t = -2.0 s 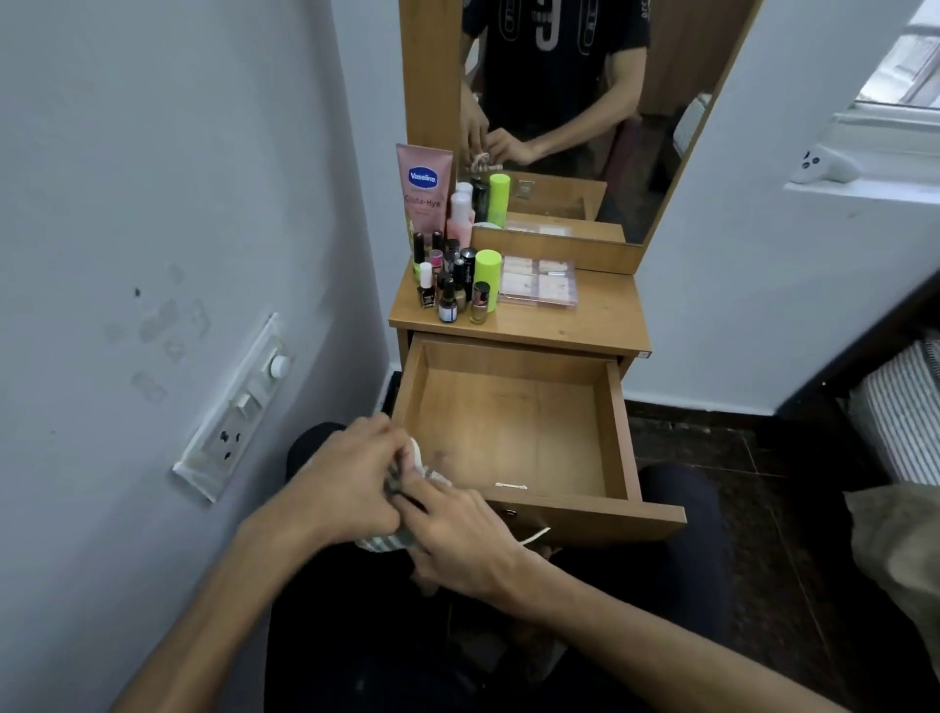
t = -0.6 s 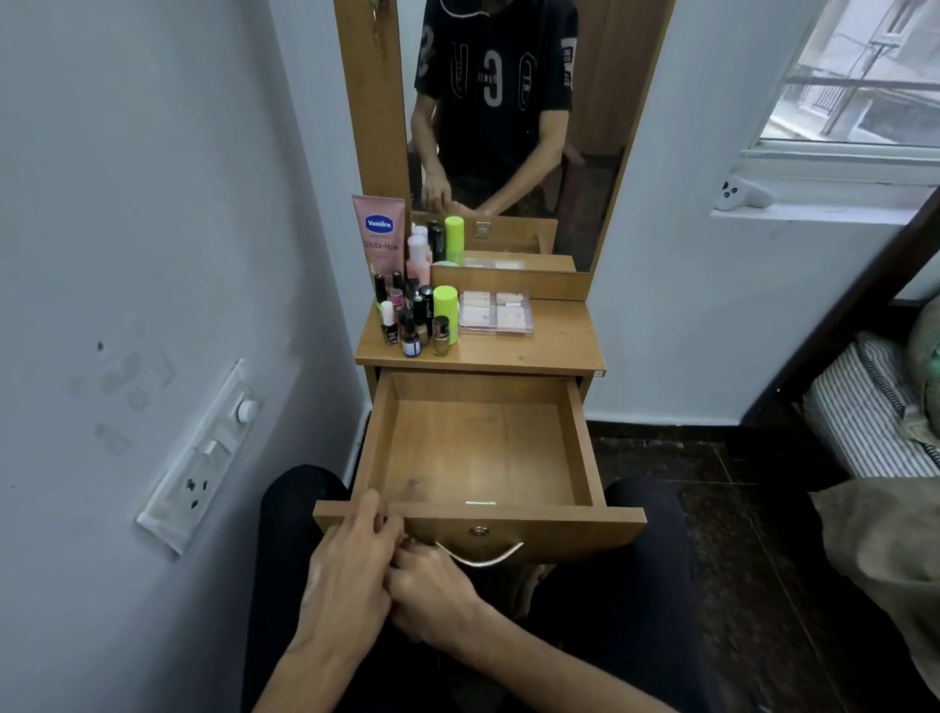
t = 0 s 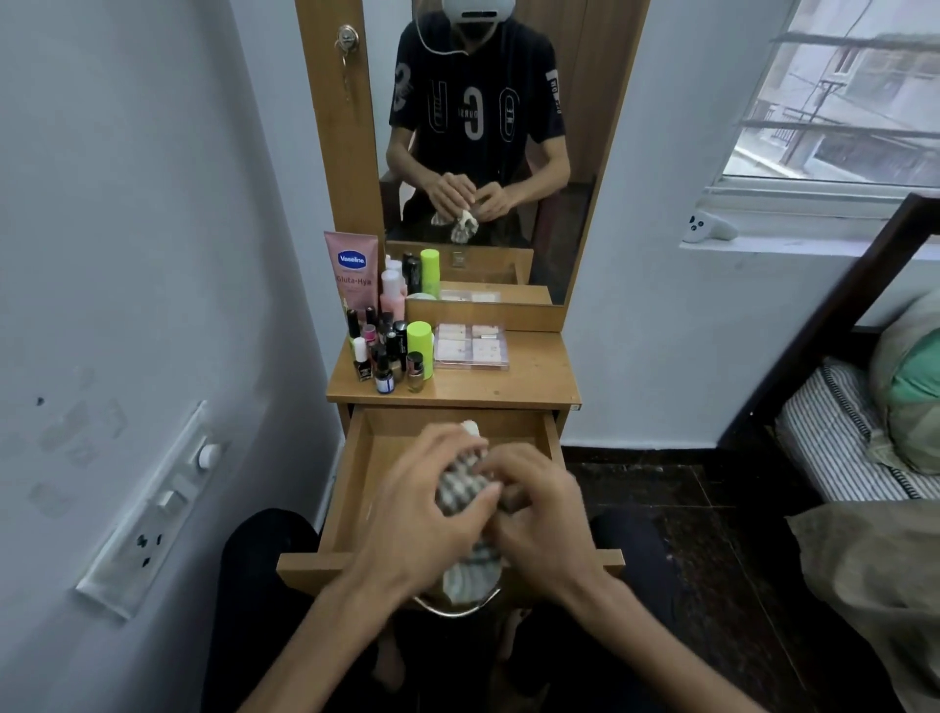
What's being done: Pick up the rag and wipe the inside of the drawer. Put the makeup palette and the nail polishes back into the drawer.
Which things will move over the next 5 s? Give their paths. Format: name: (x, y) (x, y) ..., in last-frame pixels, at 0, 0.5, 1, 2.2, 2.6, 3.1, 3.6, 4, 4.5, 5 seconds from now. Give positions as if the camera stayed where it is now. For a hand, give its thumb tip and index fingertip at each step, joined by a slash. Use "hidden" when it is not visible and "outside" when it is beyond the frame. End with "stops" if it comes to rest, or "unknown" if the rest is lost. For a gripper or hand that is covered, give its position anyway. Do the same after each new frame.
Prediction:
green checked rag: (467, 522) (525, 371) (550, 337) (538, 336) stops
clear makeup palette: (472, 345) (472, 345) (472, 345) (467, 339) (471, 375) (478, 469) (497, 451) (495, 441) stops
lime green bottle: (420, 347) (420, 347) (420, 347) (420, 347) (420, 347) (420, 347) (420, 347) (420, 347) (419, 338) (505, 403)
small amber bottle with black cap: (416, 370) (416, 370) (416, 370) (416, 370) (416, 370) (416, 370) (416, 370) (416, 370) (414, 366) (480, 436)
left hand: (500, 493)/(493, 443) (517, 361)/(513, 339) (518, 322)/(515, 298) (408, 397)/(418, 383) (431, 417)/(438, 407) (446, 467)/(447, 466) (481, 477)/(472, 461) (464, 438)/(450, 430) (425, 359)/(413, 356) (490, 437)/(475, 428)
right hand: (478, 496)/(473, 474) (534, 356)/(533, 347) (554, 344)/(569, 333) (471, 372)/(471, 335) (487, 422)/(480, 385) (487, 490)/(482, 474) (522, 468)/(506, 449) (486, 415)/(484, 412) (408, 329)/(423, 322) (498, 393)/(506, 382)

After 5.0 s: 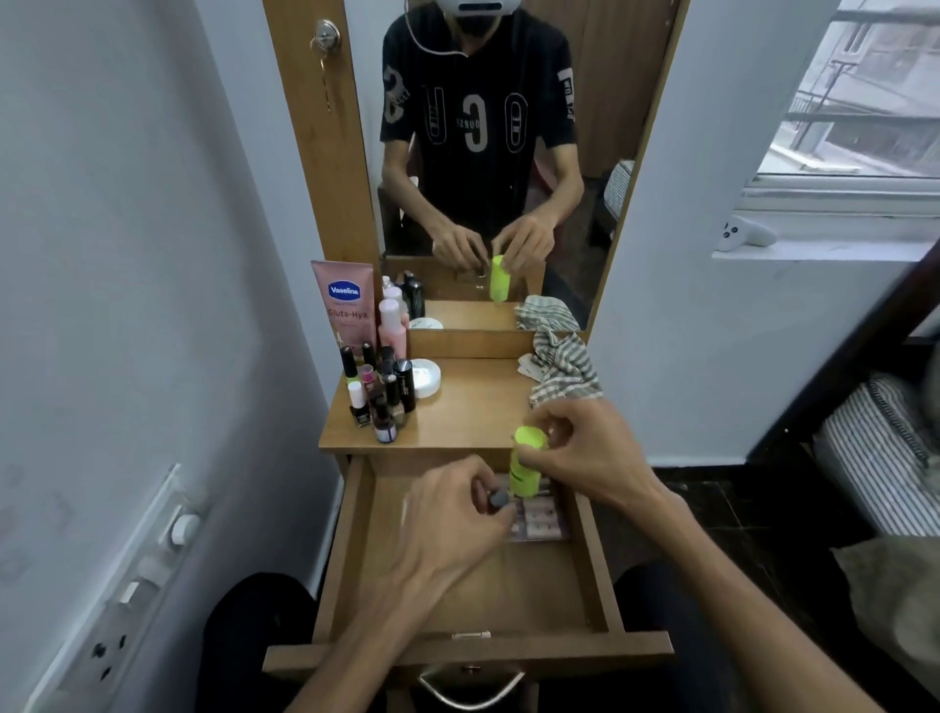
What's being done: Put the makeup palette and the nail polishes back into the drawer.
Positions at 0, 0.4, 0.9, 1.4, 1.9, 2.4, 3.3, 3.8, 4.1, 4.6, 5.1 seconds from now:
lime green bottle: (526, 460) (569, 541) (572, 546) stops
small amber bottle with black cap: (498, 501) (541, 549) (542, 547) (541, 542) (541, 542) (541, 542) hidden hidden hidden hidden hidden
dark bottle with blue-white label: (385, 425) (385, 425) (385, 425) (385, 420) (389, 417) (481, 514) (507, 546) (501, 551) stops
black cosmetic tube: (405, 385) (405, 385) (405, 385) (405, 385) (410, 383) (511, 484) (530, 538) (520, 547) stops
nail polish with black cap: (378, 403) (378, 403) (378, 403) (378, 403) (378, 403) (378, 403) (378, 403) (378, 405) (386, 411) (470, 509) (515, 553)
beige nail polish with black cap: (395, 403) (395, 403) (395, 403) (395, 403) (395, 403) (395, 403) (395, 403) (395, 403) (404, 408) (496, 513) (545, 553)
left hand: (511, 506)/(492, 495) (545, 553)/(550, 539) (546, 548)/(556, 513) (401, 419)/(390, 397) (399, 411)/(386, 410) (488, 517)/(477, 514) (501, 537)/(505, 511) (387, 397)/(379, 368) (386, 406)/(385, 394) (480, 508)/(464, 502) (536, 561)/(513, 550)
right hand: (518, 452)/(527, 437) (556, 540)/(560, 518) (569, 553)/(559, 510) (448, 405)/(439, 376) (421, 384)/(404, 362) (512, 478)/(515, 469) (509, 534)/(509, 498) (399, 391)/(389, 361) (401, 392)/(394, 380) (504, 496)/(490, 489) (554, 548)/(533, 535)

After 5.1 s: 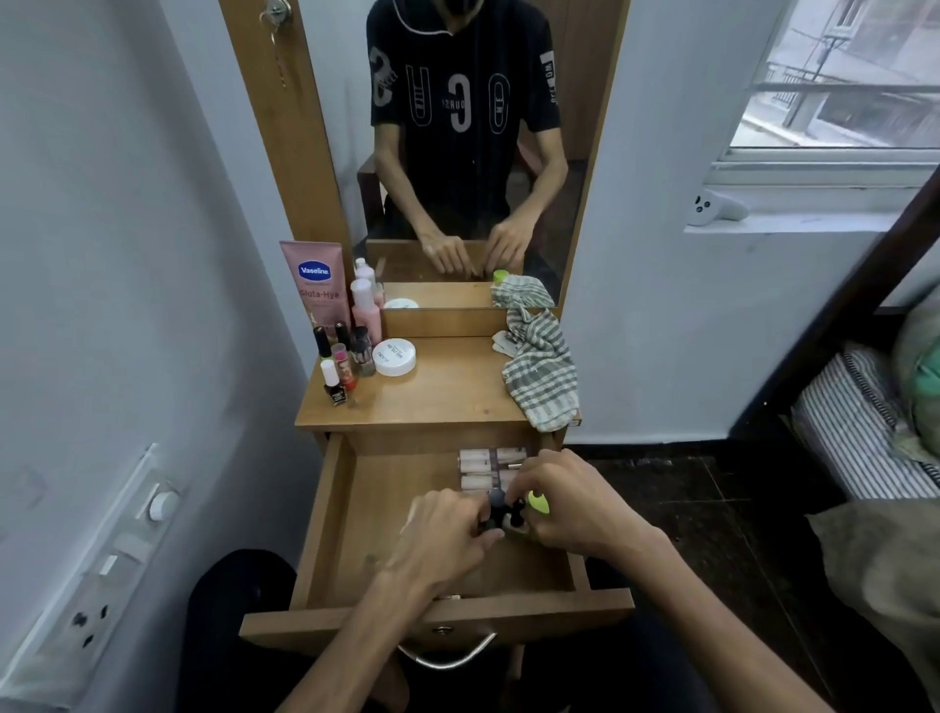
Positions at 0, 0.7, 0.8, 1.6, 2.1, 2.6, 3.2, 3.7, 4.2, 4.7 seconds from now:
dark nail polish with white cap: (332, 382) (332, 382) (332, 382) (343, 399) (451, 493) (533, 545) (532, 542) (520, 546) stops
red nail polish with pink cap: (344, 368) (344, 368) (344, 368) (353, 367) (463, 484) (553, 530) (561, 542) (547, 537) hidden hidden
green nail polish with black cap: (323, 347) (323, 347) (323, 347) (323, 347) (323, 347) (323, 347) (323, 347) (323, 347) (324, 346) (370, 414)
clear bottle with grey cap: (363, 351) (363, 351) (363, 351) (363, 351) (363, 351) (363, 351) (363, 351) (363, 351) (363, 345) (404, 396)
left hand: (505, 524)/(483, 515) (476, 499)/(458, 497) (425, 444)/(414, 453) (343, 392)/(334, 389) (454, 492)/(441, 489) (540, 543)/(533, 536) (535, 535)/(535, 526) (430, 440)/(431, 438) (330, 344)/(317, 323) (369, 395)/(359, 387)
right hand: (521, 511)/(501, 500) (486, 483)/(468, 478) (448, 445)/(436, 442) (350, 364)/(348, 356) (460, 474)/(460, 471) (542, 524)/(542, 522) (561, 543)/(556, 546) (461, 440)/(457, 441) (345, 348)/(368, 339) (393, 391)/(403, 386)

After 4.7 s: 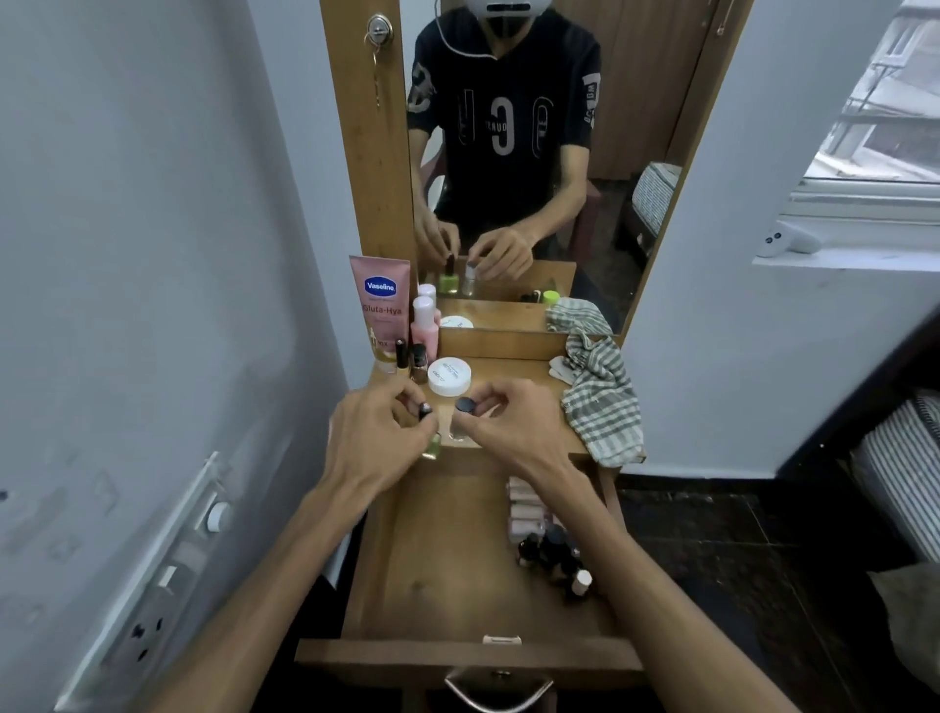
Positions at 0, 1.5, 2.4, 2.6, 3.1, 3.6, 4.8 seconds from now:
green nail polish with black cap: (429, 437) (537, 579) stops
clear bottle with grey cap: (463, 420) (565, 585) hidden hidden hidden hidden hidden
orange nail polish with black cap: (401, 362) (401, 362) (395, 366) (404, 386) (506, 573) (595, 608) (589, 619)
round glass bottle with black cap: (420, 365) (420, 365) (416, 368) (428, 402) (539, 582) (619, 615) (619, 620)
left hand: (433, 419)/(423, 410) (515, 514)/(515, 509) (398, 360)/(395, 353) (410, 380)/(404, 374) (514, 559)/(508, 548) (611, 594)/(592, 581) (558, 516)/(532, 515)
right hand: (456, 416)/(466, 411) (545, 550)/(534, 530) (413, 363)/(420, 351) (427, 397)/(428, 387) (528, 579)/(530, 563) (608, 604)/(606, 587) (563, 499)/(554, 491)

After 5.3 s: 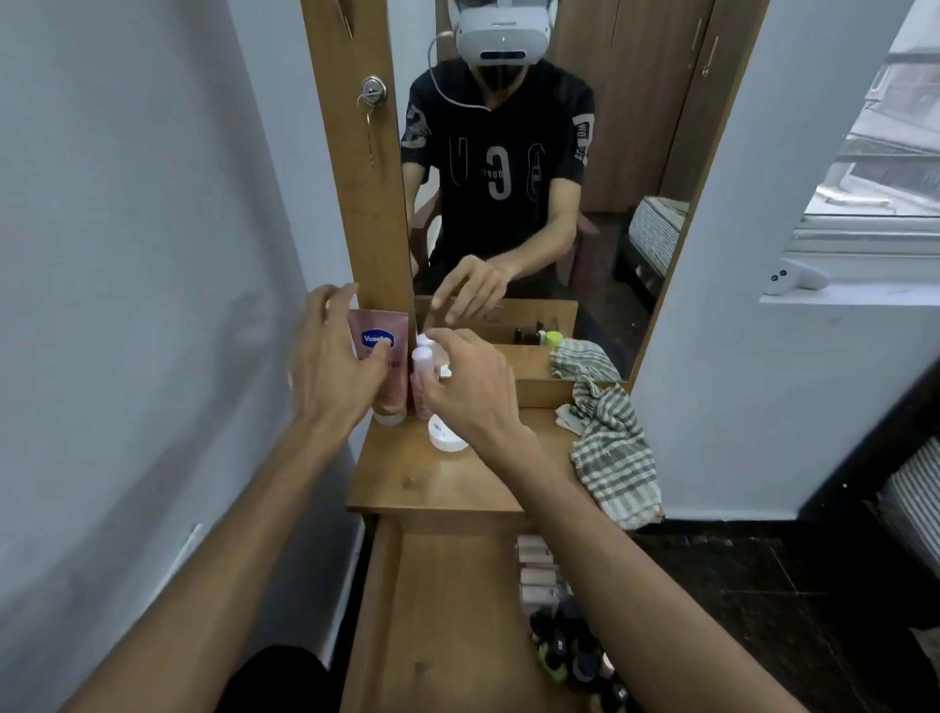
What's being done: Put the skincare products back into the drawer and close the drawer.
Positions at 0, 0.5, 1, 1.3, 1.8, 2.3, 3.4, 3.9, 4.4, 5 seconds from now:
pink Vaseline tube: (383, 363) (383, 383) (415, 542) (430, 619) (418, 635) (418, 643) (418, 659) (411, 661) (412, 689) (412, 689)
small pink bottle with white cap: (423, 382) (420, 386) (461, 514) (484, 645) (461, 666) stops
round white cream jar: (448, 432) (448, 432) (448, 432) (448, 432) (448, 432) (448, 432) (481, 551) (477, 564) stops
left hand: (388, 344)/(353, 293) (366, 355)/(365, 345) (392, 461)/(415, 454) (421, 538)/(442, 527) (436, 574)/(431, 551) (416, 516)/(422, 514) (442, 568)/(444, 563) (450, 600)/(449, 583) (466, 638)/(469, 612) outside/(504, 606)
right hand: (424, 363)/(430, 334) (417, 377)/(417, 355) (461, 480)/(457, 465) (482, 598)/(467, 585) (477, 615)/(473, 622) (475, 530)/(469, 528) (465, 575)/(474, 538) (474, 573)/(482, 550) (481, 601)/(477, 563) outside/(496, 609)

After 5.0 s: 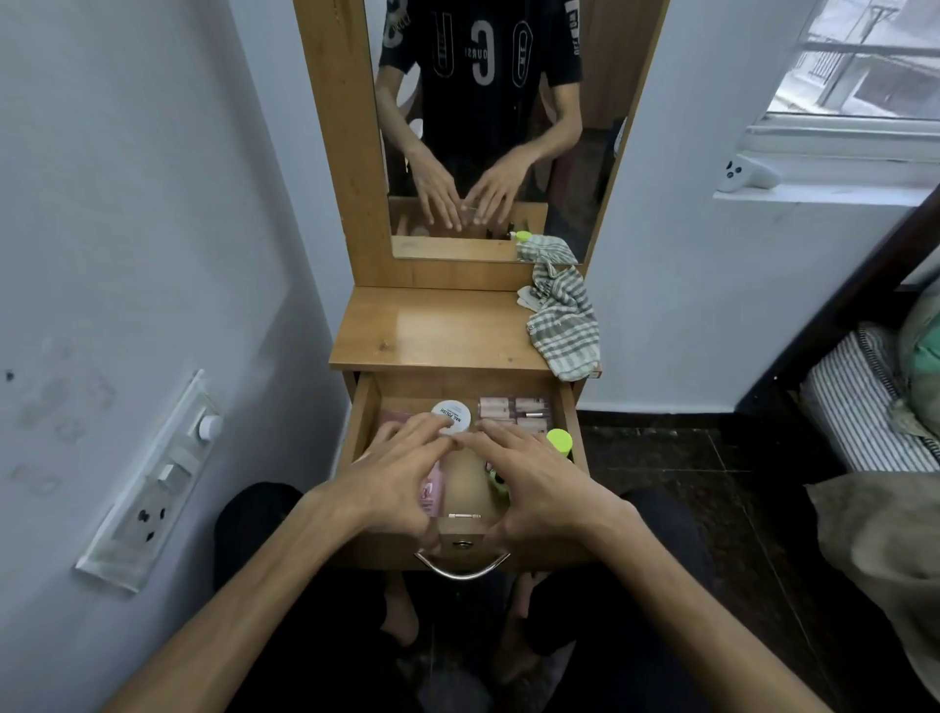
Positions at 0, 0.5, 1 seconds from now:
wooden drawer: (463, 468) (463, 407) (465, 385)
left hand: (442, 545)/(463, 431) (443, 427)/(446, 345) (446, 393)/(447, 358)
right hand: (479, 534)/(455, 426) (486, 431)/(479, 338) (490, 401)/(485, 355)

